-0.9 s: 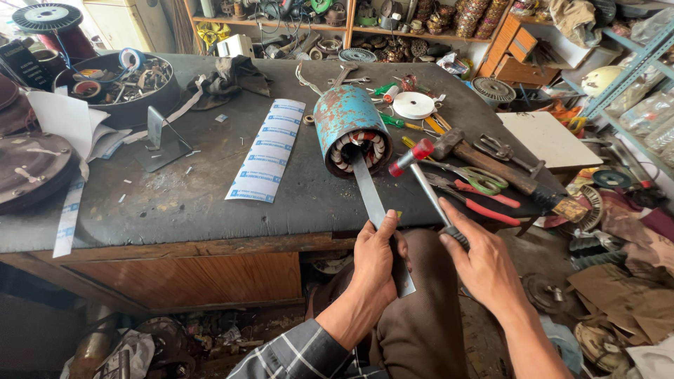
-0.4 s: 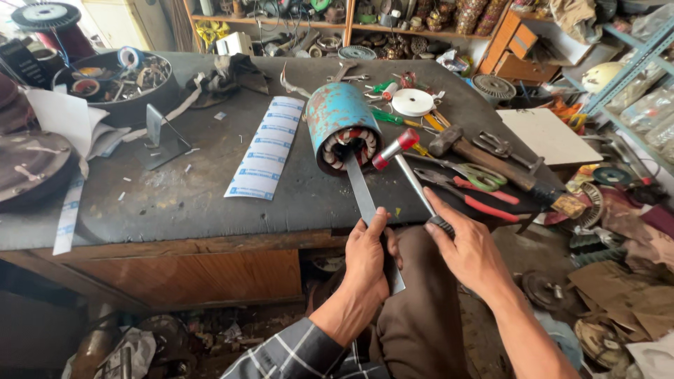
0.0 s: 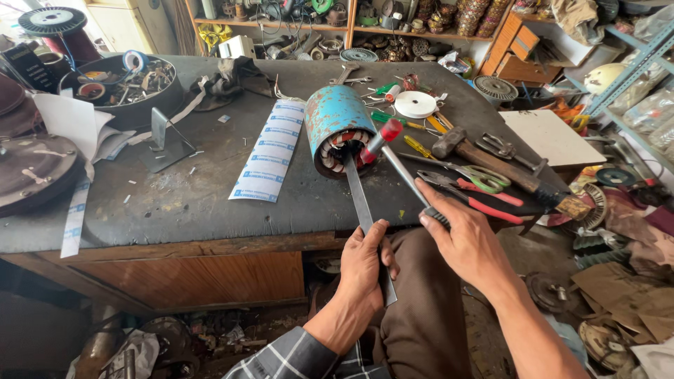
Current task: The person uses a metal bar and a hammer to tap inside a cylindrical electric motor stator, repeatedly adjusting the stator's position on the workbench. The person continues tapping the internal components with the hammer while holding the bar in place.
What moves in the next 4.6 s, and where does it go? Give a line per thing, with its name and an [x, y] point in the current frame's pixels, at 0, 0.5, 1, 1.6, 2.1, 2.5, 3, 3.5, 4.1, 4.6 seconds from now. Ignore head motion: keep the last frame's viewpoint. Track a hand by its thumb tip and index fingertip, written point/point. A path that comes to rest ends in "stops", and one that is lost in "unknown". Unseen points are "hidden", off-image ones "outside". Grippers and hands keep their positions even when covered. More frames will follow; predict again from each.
blue cylindrical motor stator: [340, 128] [335, 128] [341, 130] [350, 128] [346, 127] [343, 127] [339, 129] [335, 127] [327, 129] [325, 128]
flat metal bar: [368, 226] [363, 235] [372, 233] [370, 225] [370, 234] [363, 225] [360, 231] [358, 232] [348, 220] [345, 223]
red-tipped mallet hammer: [406, 177] [410, 162] [429, 193] [425, 183] [413, 185] [406, 187] [392, 186] [405, 184] [407, 188] [389, 166]
left hand: [383, 220]/[385, 227] [379, 230]/[380, 241] [388, 226]/[389, 235] [385, 215]/[385, 226] [384, 229]/[386, 238] [377, 214]/[378, 225] [377, 223]/[377, 232] [373, 229]/[377, 238] [362, 208]/[363, 217] [361, 216]/[358, 223]
right hand: [424, 218]/[422, 178] [422, 211]/[424, 169] [439, 235]/[443, 194] [437, 228]/[440, 188] [421, 226]/[425, 189] [415, 229]/[420, 190] [405, 224]/[402, 182] [416, 225]/[419, 185] [416, 232]/[420, 191] [405, 212]/[403, 169]

